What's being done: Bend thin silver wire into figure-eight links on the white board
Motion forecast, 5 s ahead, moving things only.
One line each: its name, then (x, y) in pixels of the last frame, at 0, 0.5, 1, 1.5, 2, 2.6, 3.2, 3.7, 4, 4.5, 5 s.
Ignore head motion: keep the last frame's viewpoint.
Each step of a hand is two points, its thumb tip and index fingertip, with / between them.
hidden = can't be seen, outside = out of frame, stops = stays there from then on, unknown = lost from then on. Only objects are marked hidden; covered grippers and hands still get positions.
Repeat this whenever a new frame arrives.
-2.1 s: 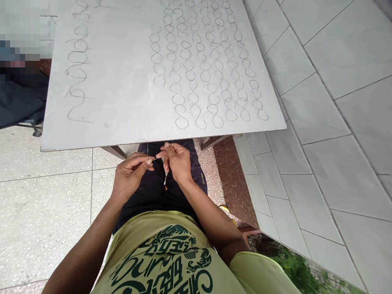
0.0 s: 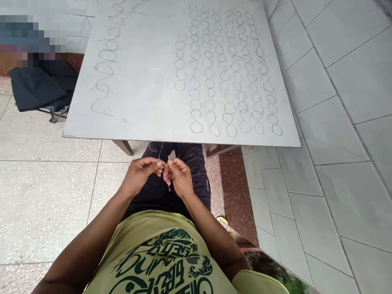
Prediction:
thin silver wire piece: (160, 155) (161, 157) (162, 158) (162, 161) (164, 162) (160, 159) (159, 167) (158, 167) (158, 161) (156, 169) (158, 163)
left hand: (163, 163)/(164, 164) (162, 167)/(164, 168) (160, 161)/(161, 158) (150, 154)/(154, 159) (150, 158)/(153, 160) (144, 144)/(156, 150) (159, 165)/(161, 161) (155, 159)/(160, 153) (152, 147)/(157, 148) (156, 149)/(157, 153) (156, 165)/(161, 158)

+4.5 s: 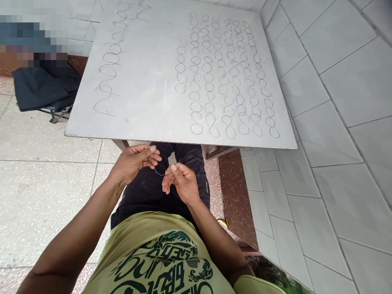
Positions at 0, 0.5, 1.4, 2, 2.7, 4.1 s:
thin silver wire piece: (157, 168) (159, 162) (163, 169) (165, 169) (163, 169) (162, 162)
left hand: (157, 148)/(158, 153) (157, 165)/(162, 157) (163, 167)/(164, 162) (164, 166)/(165, 161) (152, 148)/(167, 149) (164, 166)/(164, 161)
right hand: (174, 166)/(167, 174) (175, 162)/(168, 170) (175, 171)/(166, 178) (172, 175)/(170, 175) (174, 173)/(168, 178) (171, 170)/(165, 175)

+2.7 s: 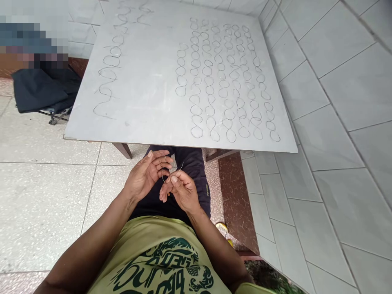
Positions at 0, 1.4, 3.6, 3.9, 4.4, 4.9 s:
thin silver wire piece: (164, 173) (163, 166) (136, 23) (138, 23) (142, 23) (142, 23)
thin silver wire figure-eight link: (182, 51) (182, 51) (182, 51) (182, 51) (174, 48) (165, 59)
left hand: (153, 152)/(167, 153) (164, 170)/(164, 165) (135, 21)/(131, 21) (163, 26)/(161, 30) (176, 48)/(172, 37) (160, 61)/(163, 64)
right hand: (174, 177)/(168, 182) (171, 174)/(165, 179) (175, 161)/(169, 174) (174, 159)/(169, 169) stops

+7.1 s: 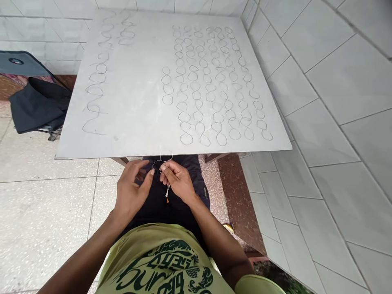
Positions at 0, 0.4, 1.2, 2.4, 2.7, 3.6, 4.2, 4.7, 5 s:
thin silver wire figure-eight link: (161, 161) (163, 165) (156, 164) (153, 169) (152, 174) (155, 176) (155, 174) (155, 172) (150, 178)
left hand: (153, 172)/(152, 164) (159, 172)/(160, 171) (154, 172)/(155, 173) (148, 170)/(150, 164) (146, 167)/(148, 170) (149, 172)/(146, 179) (149, 174)/(150, 170) (145, 166)/(148, 162) (148, 162)/(153, 165)
right hand: (162, 167)/(160, 173) (165, 165)/(162, 174) (168, 163)/(164, 170) (165, 170)/(162, 178) (162, 173)/(160, 181) (156, 182)/(157, 190) (156, 180)/(157, 188) (156, 179)/(157, 187) (154, 182)/(155, 190)

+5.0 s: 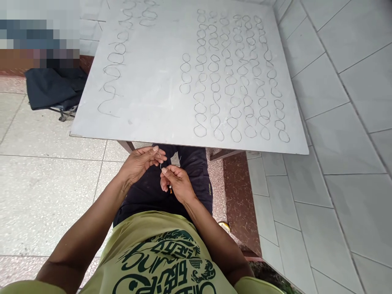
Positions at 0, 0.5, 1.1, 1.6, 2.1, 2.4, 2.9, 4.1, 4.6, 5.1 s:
left hand: (159, 148)/(164, 152) (158, 162)/(160, 154) (162, 168)/(163, 158) (160, 161)/(159, 162) (158, 155)/(159, 158) (155, 158)/(154, 164) (156, 156)/(157, 158) (156, 167)/(158, 173) (157, 167)/(161, 169) (157, 171)/(162, 174)
right hand: (163, 169)/(163, 176) (165, 168)/(164, 176) (164, 169)/(165, 177) (161, 171)/(162, 178) (166, 167)/(165, 175) (165, 168)/(163, 176) (162, 170)/(162, 178) (157, 175)/(159, 182) (159, 169)/(159, 179) (161, 167)/(162, 177)

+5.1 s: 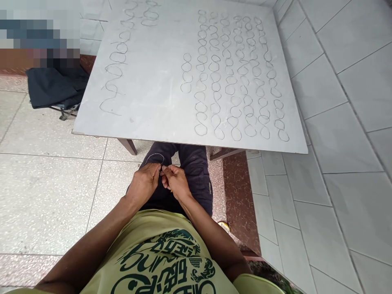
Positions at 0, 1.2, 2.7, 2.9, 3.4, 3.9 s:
left hand: (158, 169)/(163, 172) (160, 170)/(159, 163) (159, 163)/(160, 160) (159, 163)/(161, 159) (159, 162)/(161, 159) (157, 167)/(158, 166)

